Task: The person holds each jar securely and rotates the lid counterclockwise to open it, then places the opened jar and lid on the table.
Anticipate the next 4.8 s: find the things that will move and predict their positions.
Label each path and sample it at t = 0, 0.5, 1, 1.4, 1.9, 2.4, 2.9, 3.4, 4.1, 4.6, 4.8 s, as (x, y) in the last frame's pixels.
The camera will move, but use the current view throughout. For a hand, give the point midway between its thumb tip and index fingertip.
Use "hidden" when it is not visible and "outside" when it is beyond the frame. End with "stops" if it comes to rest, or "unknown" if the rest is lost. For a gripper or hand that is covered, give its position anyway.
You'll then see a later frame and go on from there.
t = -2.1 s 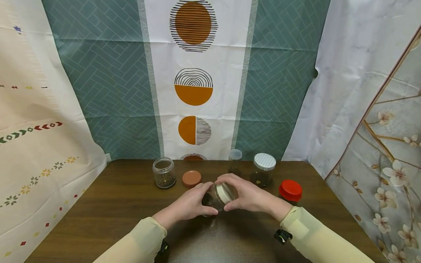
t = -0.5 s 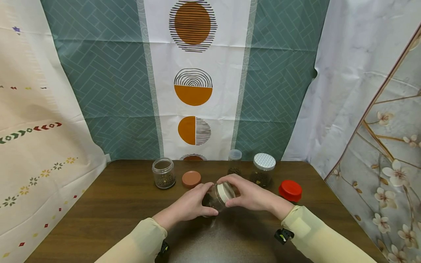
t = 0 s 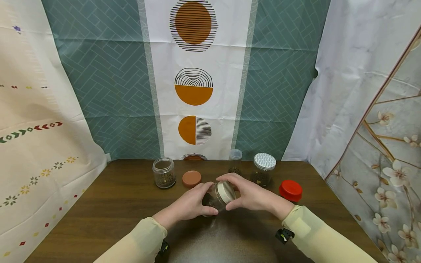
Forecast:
glass jar with brown seeds: (215, 198) (215, 198) (216, 197) (215, 197) (214, 198) (215, 198) (214, 198) (211, 197) (200, 200) (186, 200) (181, 199)
cream lid: (226, 192) (227, 192) (227, 192) (227, 192) (226, 191) (226, 191) (227, 193) (228, 191) (227, 188) (214, 193) (209, 194)
left hand: (215, 199) (214, 199) (215, 198) (214, 198) (214, 198) (215, 198) (215, 198) (211, 198) (199, 197) (186, 197) (179, 196)
right hand: (219, 193) (221, 186) (220, 189) (220, 192) (219, 189) (219, 189) (221, 195) (221, 192) (219, 188) (209, 193) (204, 194)

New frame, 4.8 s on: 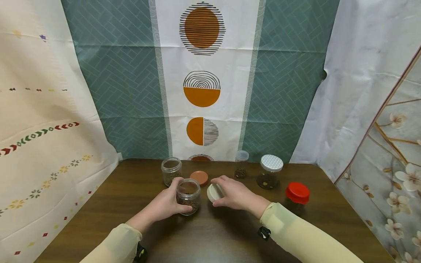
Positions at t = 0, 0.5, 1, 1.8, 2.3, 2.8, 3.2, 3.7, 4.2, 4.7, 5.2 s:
glass jar with brown seeds: (188, 197) (176, 195) (167, 194) (166, 194) stops
cream lid: (214, 193) (204, 198) (196, 202) (192, 205) (195, 202) stops
left hand: (186, 195) (174, 193) (166, 193) (163, 191) (162, 182) (174, 179) (192, 178) (209, 179) (217, 177) stops
right hand: (211, 194) (198, 199) (190, 202) (186, 206) (197, 195) (215, 184) (226, 176) (233, 169) (235, 165) stops

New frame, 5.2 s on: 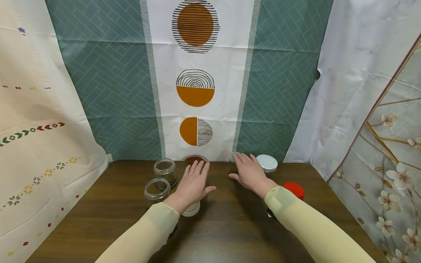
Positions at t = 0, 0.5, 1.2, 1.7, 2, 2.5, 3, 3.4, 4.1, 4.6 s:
small narrow clear jar: (233, 174) (231, 174) (230, 183) (229, 189) (228, 192) (227, 199) (226, 202) (231, 197) stops
small translucent lid: (235, 156) (232, 161) (231, 169) (230, 174) (229, 177) (227, 183) (227, 185) (235, 183) (237, 186) (239, 190)
left hand: (210, 175) (209, 178) (212, 181) (215, 182) (216, 184) (219, 188) (220, 194) (227, 196) (231, 201) (227, 203)
right hand: (230, 166) (230, 172) (230, 181) (230, 188) (229, 191) (227, 199) (227, 201) (235, 199) (236, 200) (234, 189)

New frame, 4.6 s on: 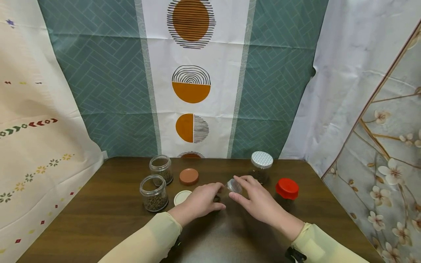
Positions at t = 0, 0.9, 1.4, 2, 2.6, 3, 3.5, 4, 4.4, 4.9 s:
right hand: (230, 186) (227, 187) (227, 191) (229, 195) (229, 188) (231, 190) (231, 193) (229, 186) (229, 189) (229, 192)

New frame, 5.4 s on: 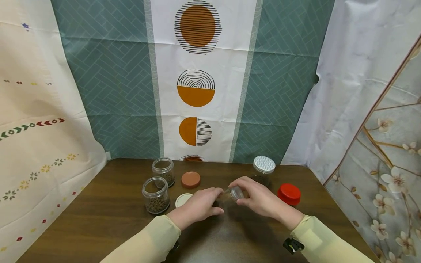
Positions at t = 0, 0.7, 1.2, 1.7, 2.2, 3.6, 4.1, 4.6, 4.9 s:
small narrow clear jar: (224, 197) (224, 197) (224, 197) (225, 198) (224, 198) (220, 187) (218, 180) (219, 176) (218, 175)
small translucent lid: (236, 193) (236, 193) (236, 193) (237, 193) (237, 193) (238, 181) (233, 182) (229, 184) (229, 184)
left hand: (221, 204) (221, 204) (221, 204) (222, 204) (222, 204) (217, 194) (217, 184) (218, 180) (217, 179)
right hand: (232, 195) (231, 189) (232, 192) (231, 194) (233, 194) (236, 181) (231, 183) (228, 186) (229, 186)

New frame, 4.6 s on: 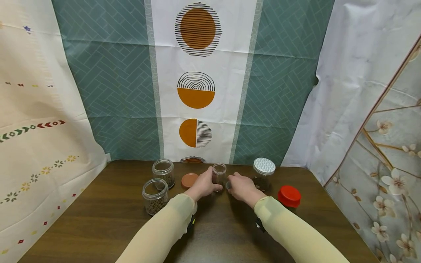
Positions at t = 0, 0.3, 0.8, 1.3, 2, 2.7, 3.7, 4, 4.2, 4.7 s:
jar with white patterned lid: (263, 175) (263, 175) (263, 175) (263, 175) (263, 175) (263, 175) (259, 176) (255, 178) (254, 180) (250, 188)
left hand: (218, 182) (217, 181) (215, 179) (214, 176) (211, 168) (216, 174) (220, 183) (220, 185) (220, 187) (221, 190)
right hand: (228, 188) (229, 188) (229, 187) (229, 187) (235, 180) (254, 176) (258, 177) (256, 181) (255, 183) (252, 192)

